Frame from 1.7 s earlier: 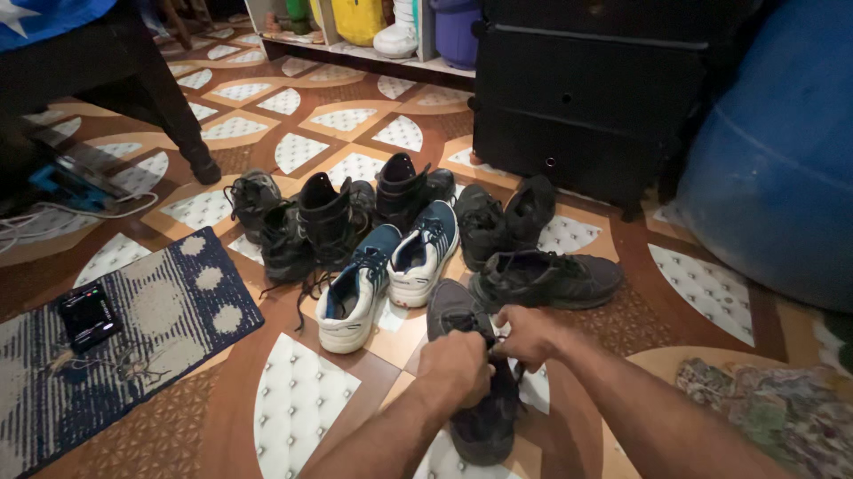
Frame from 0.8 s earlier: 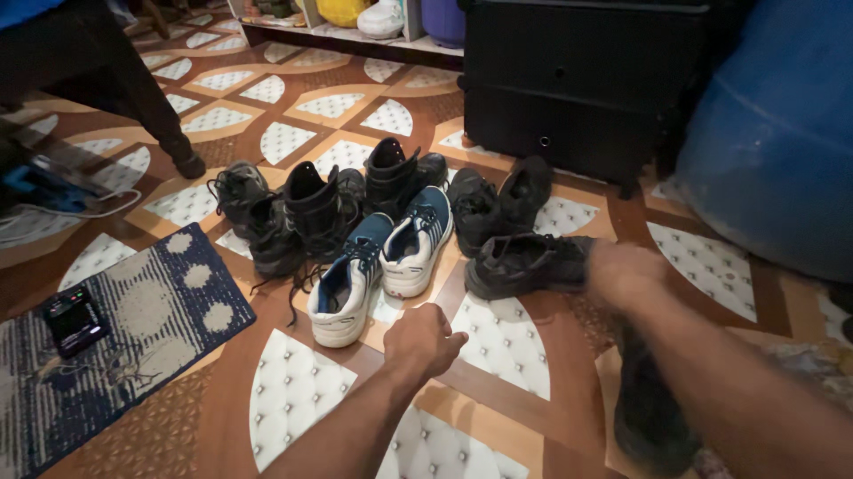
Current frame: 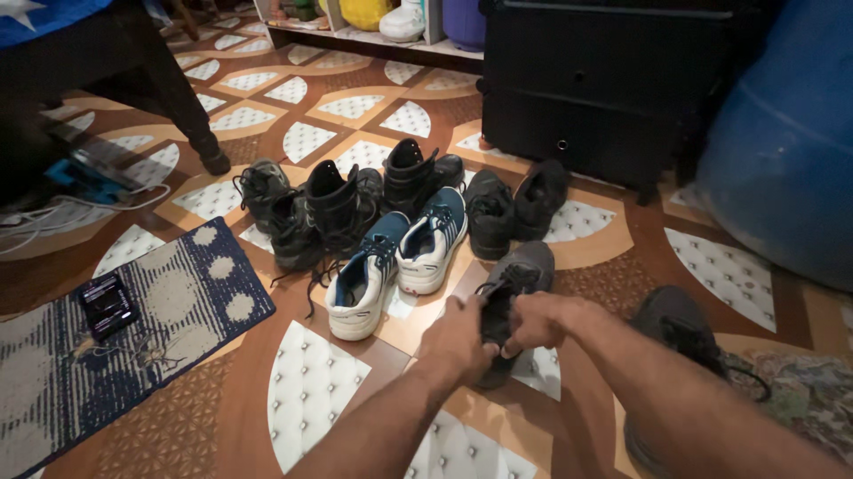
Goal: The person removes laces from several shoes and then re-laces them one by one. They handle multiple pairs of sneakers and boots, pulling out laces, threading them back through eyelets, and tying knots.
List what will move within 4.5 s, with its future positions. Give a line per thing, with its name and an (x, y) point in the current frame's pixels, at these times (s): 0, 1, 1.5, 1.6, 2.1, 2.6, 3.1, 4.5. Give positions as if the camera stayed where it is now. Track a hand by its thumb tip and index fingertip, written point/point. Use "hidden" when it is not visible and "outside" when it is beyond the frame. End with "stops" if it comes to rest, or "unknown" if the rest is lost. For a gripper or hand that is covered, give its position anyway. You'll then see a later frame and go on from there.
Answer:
dark grey sneaker: (512, 303) (496, 326) (490, 333) (490, 333) (493, 328) (492, 324) (490, 344) (493, 321)
left hand: (495, 351)/(478, 303) (476, 269)/(477, 284) (470, 249)/(469, 255) (469, 249)/(469, 253) (672, 297)/(656, 278) (814, 387)/(791, 370) (529, 263)/(491, 226) (573, 338)/(550, 292)
right hand: (506, 353)/(528, 345) (529, 227)/(522, 253) (479, 254)/(476, 279) (483, 259)/(481, 279) (541, 260)/(521, 264) (516, 250)/(520, 268) (490, 250)/(483, 261) (516, 269)/(527, 281)

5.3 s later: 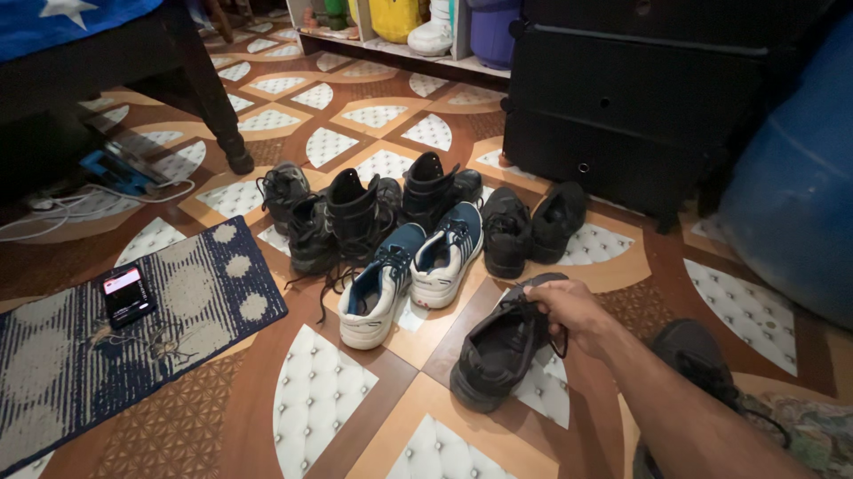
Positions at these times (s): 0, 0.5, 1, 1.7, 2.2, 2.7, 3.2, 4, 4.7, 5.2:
dark grey sneaker: (696, 370) (696, 370) (696, 370) (696, 370) (651, 370) (636, 286) (680, 319) (669, 328) stops
dark grey sneaker: (507, 346) (505, 346) (507, 347) (521, 340) (527, 344) (527, 338) (609, 336) (601, 325) stops
blue and white sneaker: (380, 287) (380, 287) (380, 287) (380, 287) (380, 287) (378, 274) (384, 279) (403, 288) (394, 290) (392, 289)
blue and white sneaker: (446, 255) (446, 255) (446, 255) (446, 255) (446, 255) (450, 242) (447, 267) (465, 301) (448, 321) (441, 320)
left hand: (553, 342)/(547, 319) (547, 361)/(549, 313) (501, 319)/(498, 288) (498, 358)/(490, 333) (468, 326)/(433, 280) (441, 325)/(422, 259) (443, 325)/(424, 293) (458, 365)/(458, 342) (456, 364)/(424, 354) (454, 355)/(426, 354)
right hand: (528, 293)/(541, 307) (523, 293)/(527, 306) (519, 275)/(506, 289) (561, 302)/(590, 299) (629, 344)/(666, 337) (525, 346)/(550, 289) (632, 327)/(641, 314) (592, 301)/(613, 264) (463, 353)/(479, 299) (471, 345)/(474, 291)

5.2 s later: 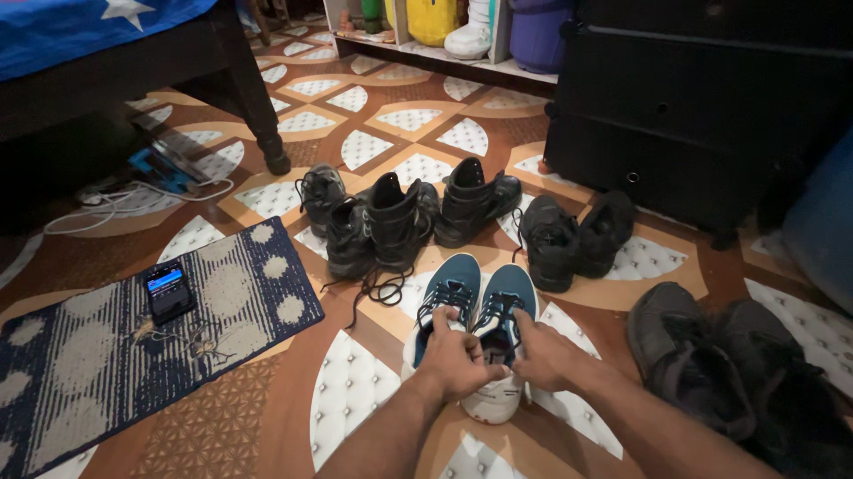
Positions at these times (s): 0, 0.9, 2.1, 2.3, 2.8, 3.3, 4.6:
blue and white sneaker: (443, 303) (445, 306) (448, 308) (451, 303) (529, 341) (570, 334) (556, 312)
blue and white sneaker: (498, 341) (499, 342) (502, 343) (512, 347) (595, 403) (622, 396) (628, 329)
black low-cut shoe: (604, 233) (604, 233) (604, 233) (604, 233) (604, 233) (604, 233) (572, 212)
left hand: (504, 376)/(473, 372) (484, 354)/(464, 340) (485, 357)/(466, 338) (502, 365)/(468, 319) (563, 415)/(545, 354) (583, 406)/(561, 365) (560, 376)/(555, 357)
right hand: (519, 364)/(522, 306) (515, 369)/(524, 306) (519, 361)/(496, 312) (522, 355)/(504, 311) (604, 384)/(599, 364) (620, 360)/(631, 349) (513, 257)/(526, 245)

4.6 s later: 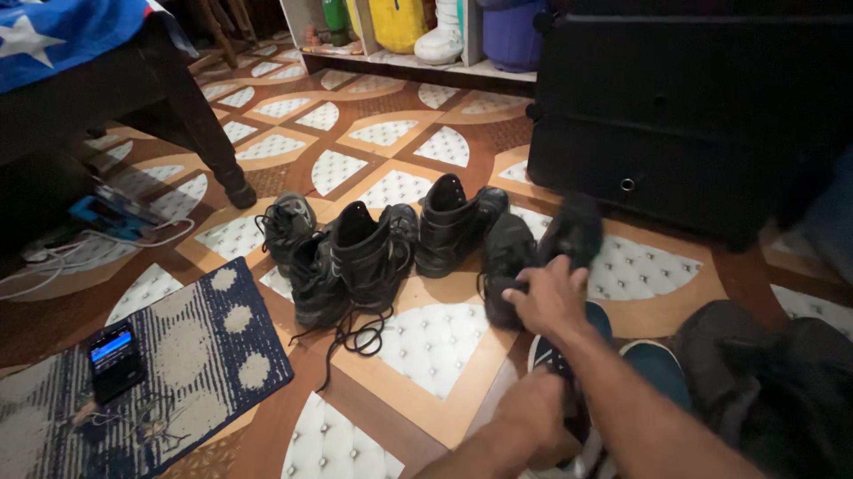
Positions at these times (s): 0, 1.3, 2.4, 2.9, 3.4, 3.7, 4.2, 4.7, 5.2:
blue and white sneaker: (562, 362) (555, 409) (613, 341) (619, 322) stops
blue and white sneaker: (653, 379) (653, 379) (693, 393) (687, 380) stops
black low-cut shoe: (508, 263) (448, 318) (449, 325) (444, 340) (443, 393) stops
black low-cut shoe: (570, 239) (546, 252) (508, 335) (504, 344) (511, 383) (515, 372) stops
black shoelace: hidden hidden hidden hidden (465, 338) (499, 232) (511, 162) (469, 181) (564, 277)
left hand: (575, 449)/(566, 421) (449, 377)/(421, 358) (464, 401)/(485, 332) (466, 426)/(476, 363) (463, 320)/(444, 328) (489, 164)/(486, 209) (289, 5)/(281, 48) (464, 184)/(441, 193) (544, 269)/(530, 287)
right hand: (507, 297)/(521, 280) (527, 308)/(536, 261) (607, 441)/(588, 361) (488, 417)/(504, 376) (475, 372)/(479, 305) (504, 275)/(492, 292) (692, 275)/(711, 284) (820, 318)/outside (591, 281)/(576, 297)

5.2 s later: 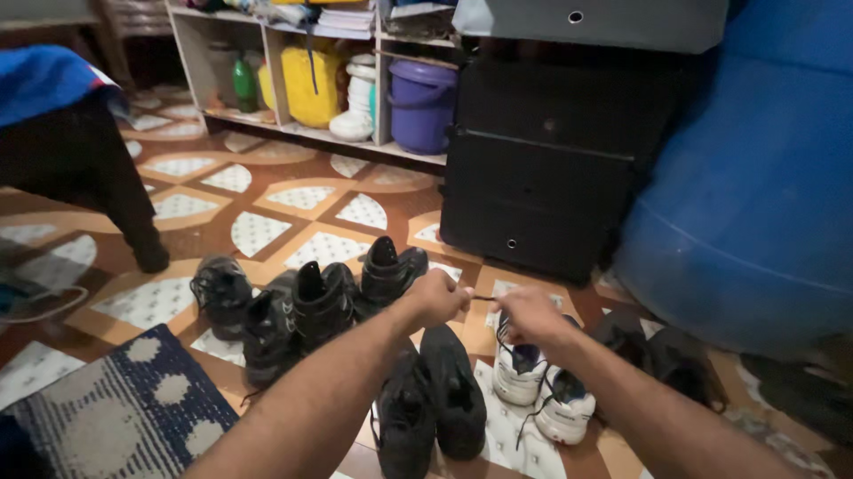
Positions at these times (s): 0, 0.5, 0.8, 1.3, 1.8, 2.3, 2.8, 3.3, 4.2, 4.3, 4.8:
black low-cut shoe: (405, 415) (405, 415) (405, 410) (391, 405) (393, 405) (393, 396) (393, 396) (384, 402) (377, 419) stops
black shoelace: (484, 298) (483, 329) (512, 410) (479, 415) (505, 412) (481, 409) (478, 427) (413, 398) (426, 368) (424, 365) (419, 367)
left hand: (472, 293)/(462, 307) (481, 318)/(474, 330) (446, 366)/(434, 345) (400, 349)/(398, 333) (393, 395)/(395, 362) (342, 304)/(338, 294) (213, 295)/(219, 301) (382, 370)/(363, 338) (404, 374)/(389, 357) (399, 371)/(389, 356) (401, 380)/(394, 375)
right hand: (502, 299)/(491, 312) (486, 316)/(484, 333) (513, 336)/(509, 355) (466, 352)/(465, 372) (434, 396)/(447, 390) (453, 330)/(450, 342) (436, 364)/(441, 368) (413, 395)/(420, 395) (426, 358)/(425, 364) (426, 357)/(425, 359) (424, 360)/(421, 358)

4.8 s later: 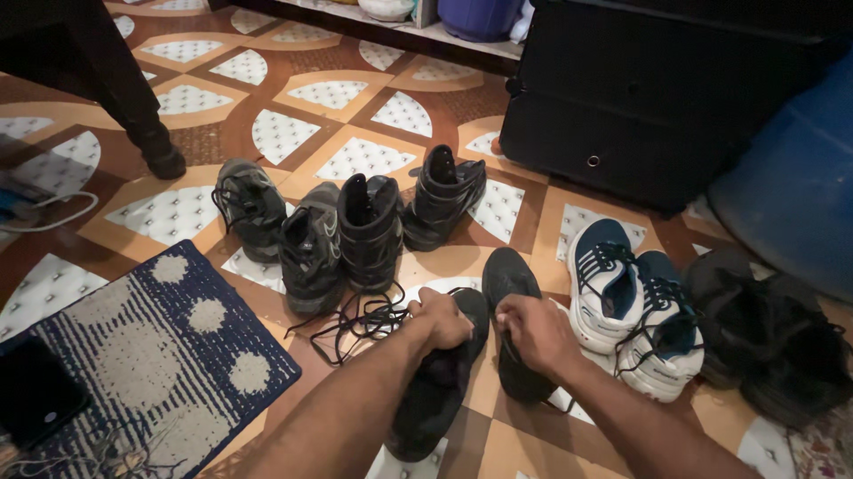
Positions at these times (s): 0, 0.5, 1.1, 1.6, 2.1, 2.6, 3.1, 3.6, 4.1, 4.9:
black low-cut shoe: (437, 378) (438, 381) (440, 381) (438, 382) (439, 382) (440, 381) (440, 382) (435, 378) (432, 376) (415, 375)
black shoelace: (498, 323) (493, 329) (486, 336) (483, 336) (486, 343) (489, 380) (485, 380) (490, 368) (494, 367) (386, 305)
left hand: (471, 335)/(459, 327) (480, 344)/(469, 334) (477, 343)/(463, 331) (472, 334)/(466, 333) (472, 342)/(473, 336) (470, 341)/(473, 333) (468, 344)/(470, 336) (453, 343)/(457, 321) (451, 346)/(454, 339) (250, 195)/(258, 193)
right hand: (505, 317)/(500, 313) (497, 324)/(494, 318) (488, 335)/(490, 333) (488, 337)/(494, 340) (493, 338)/(490, 327) (488, 346)/(493, 335) (486, 338)/(493, 346) (471, 324)/(492, 310) (465, 324)/(489, 342) (468, 329)/(494, 324)

